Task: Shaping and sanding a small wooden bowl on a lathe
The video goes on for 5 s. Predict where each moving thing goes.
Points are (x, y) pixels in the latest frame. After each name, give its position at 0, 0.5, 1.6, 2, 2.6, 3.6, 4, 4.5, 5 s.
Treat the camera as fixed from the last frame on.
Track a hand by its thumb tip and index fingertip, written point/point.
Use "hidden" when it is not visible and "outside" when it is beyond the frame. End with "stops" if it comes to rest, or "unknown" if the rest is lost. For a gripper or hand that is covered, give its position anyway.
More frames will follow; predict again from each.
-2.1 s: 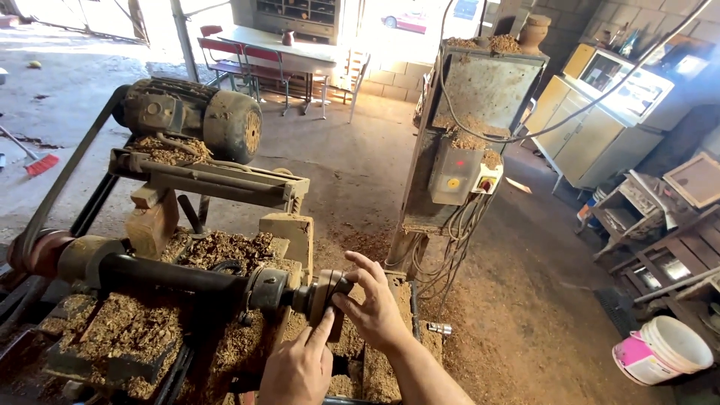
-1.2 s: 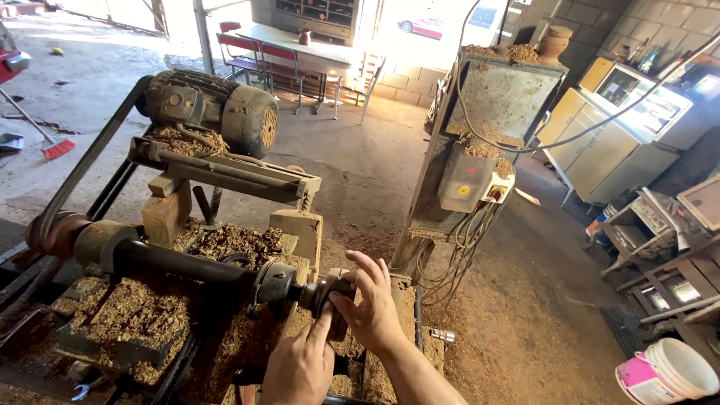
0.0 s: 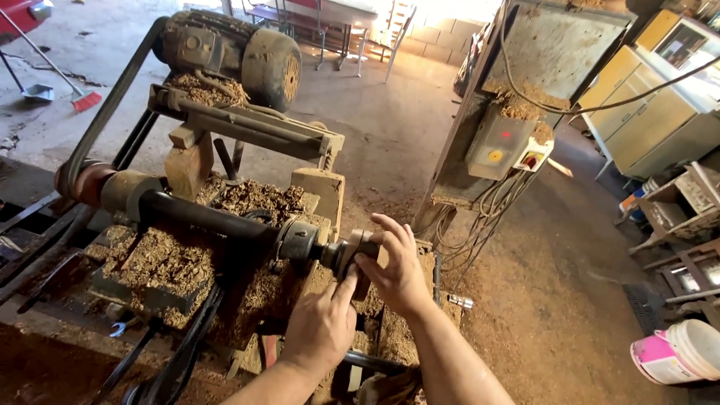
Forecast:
dark gray sanding pad: (364, 256) (376, 258) (353, 278) (366, 314) (385, 332) (344, 335) (363, 304) (381, 280) (361, 264)
left hand: (348, 301)/(355, 271) (355, 302)/(363, 271) (344, 305)/(346, 272) (356, 318)/(352, 283) (378, 349)/(398, 327) (332, 349)/(347, 323) (354, 324)/(354, 295) (355, 304)/(357, 273) (353, 286)/(353, 267)
right hand: (362, 259)/(366, 247) (371, 264)/(375, 253) (355, 276)/(362, 272) (373, 330)/(377, 324) (383, 356)/(391, 344) (347, 331)/(351, 316) (367, 303)/(368, 293) (369, 278)/(379, 280) (361, 261)/(370, 247)

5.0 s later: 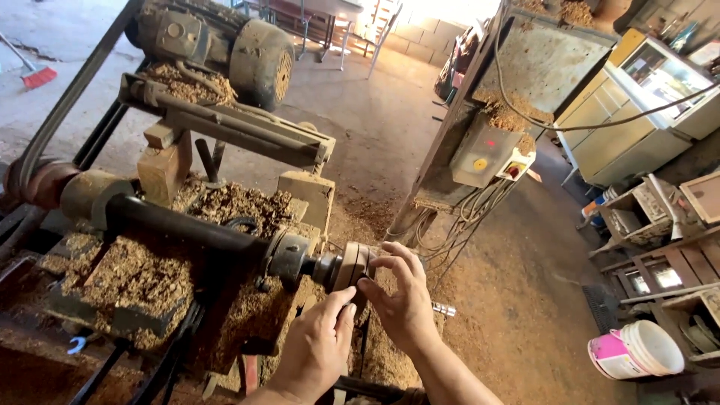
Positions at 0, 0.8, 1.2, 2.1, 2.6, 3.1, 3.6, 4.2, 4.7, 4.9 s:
dark gray sanding pad: (361, 287) (348, 284) (361, 287) (359, 291) (350, 292) (345, 295) (342, 292) (351, 292) (364, 296) (366, 297)
left hand: (353, 312)/(353, 290) (341, 303)/(338, 285) (354, 306)/(353, 289) (353, 307)/(353, 290) (340, 306)/(338, 285) (338, 302)/(335, 284) (336, 300)/(333, 282) (344, 302)/(341, 285) (357, 307)/(356, 288) (358, 309)/(358, 292)
right hand: (362, 284)/(370, 268) (348, 273)/(357, 257) (362, 276)/(371, 261) (360, 277)/(370, 264) (351, 275)/(363, 259) (346, 273)/(363, 255) (344, 273)/(363, 255) (353, 274)/(370, 257) (367, 279)/(385, 261) (370, 281)/(387, 263)

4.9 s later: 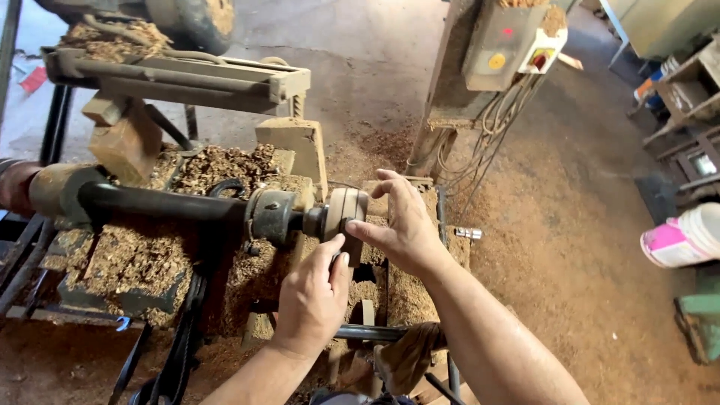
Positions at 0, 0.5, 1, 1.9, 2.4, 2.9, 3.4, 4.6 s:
dark gray sanding pad: (351, 244) (356, 246) (356, 246) (320, 242) (358, 243) (363, 255) (367, 260) (360, 241)
left hand: (344, 258)/(341, 240) (352, 263)/(349, 243) (352, 263)/(349, 242) (315, 255)/(314, 235) (354, 271)/(356, 252) (369, 272)/(374, 271) (367, 277)/(378, 271) (355, 267)/(354, 250)
right hand: (351, 226)/(370, 202) (354, 228)/(374, 204) (356, 230)/(375, 204) (318, 228)/(339, 193) (364, 243)/(375, 237) (365, 254)/(368, 243) (367, 261)/(369, 261) (363, 249)/(373, 256)

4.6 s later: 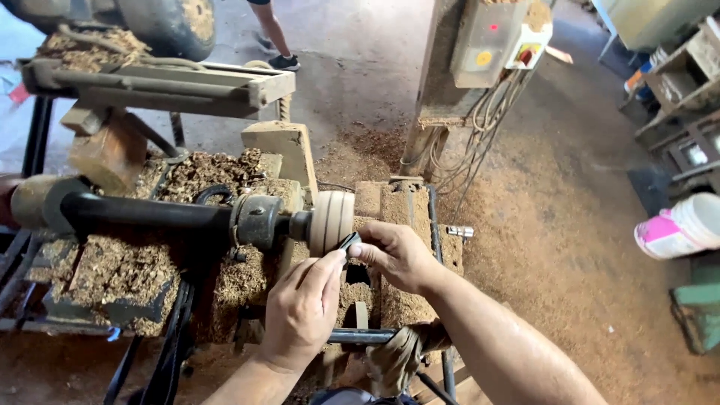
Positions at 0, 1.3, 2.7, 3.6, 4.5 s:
dark gray sanding pad: (348, 242) (327, 237) (303, 236) (322, 240) (326, 240)
left hand: (343, 268)/(341, 251) (308, 274)/(320, 249) (313, 259)/(300, 237) (308, 272)/(312, 244) (310, 272)/(318, 247)
right hand: (351, 250)/(362, 256) (324, 236)/(342, 232) (298, 224)/(318, 225) (318, 231)/(340, 227) (322, 232)/(345, 231)

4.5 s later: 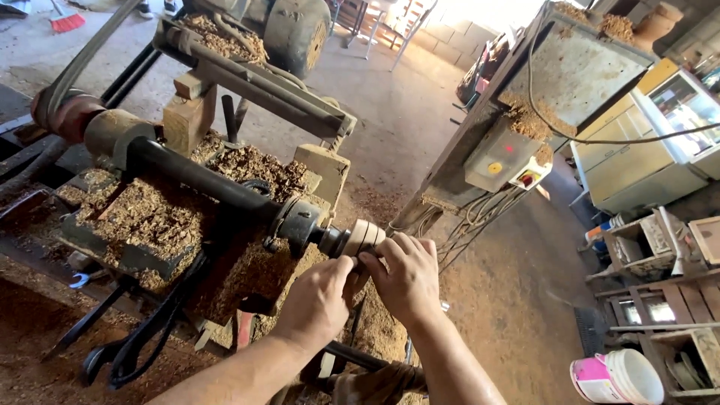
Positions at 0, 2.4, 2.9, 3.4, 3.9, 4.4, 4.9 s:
dark gray sanding pad: (362, 263) hidden hidden hidden (404, 377) (355, 397) outside
tan lump of wax: (80, 260) (80, 260) (79, 258) (54, 263) (30, 246) (329, 349) (402, 365)
left hand: (335, 286)/(353, 267) (56, 349)/(39, 350) (94, 265)/(71, 252) (72, 255)/(61, 260) (55, 246)/(44, 225) (332, 378)/(339, 319) (400, 394)/(398, 341)

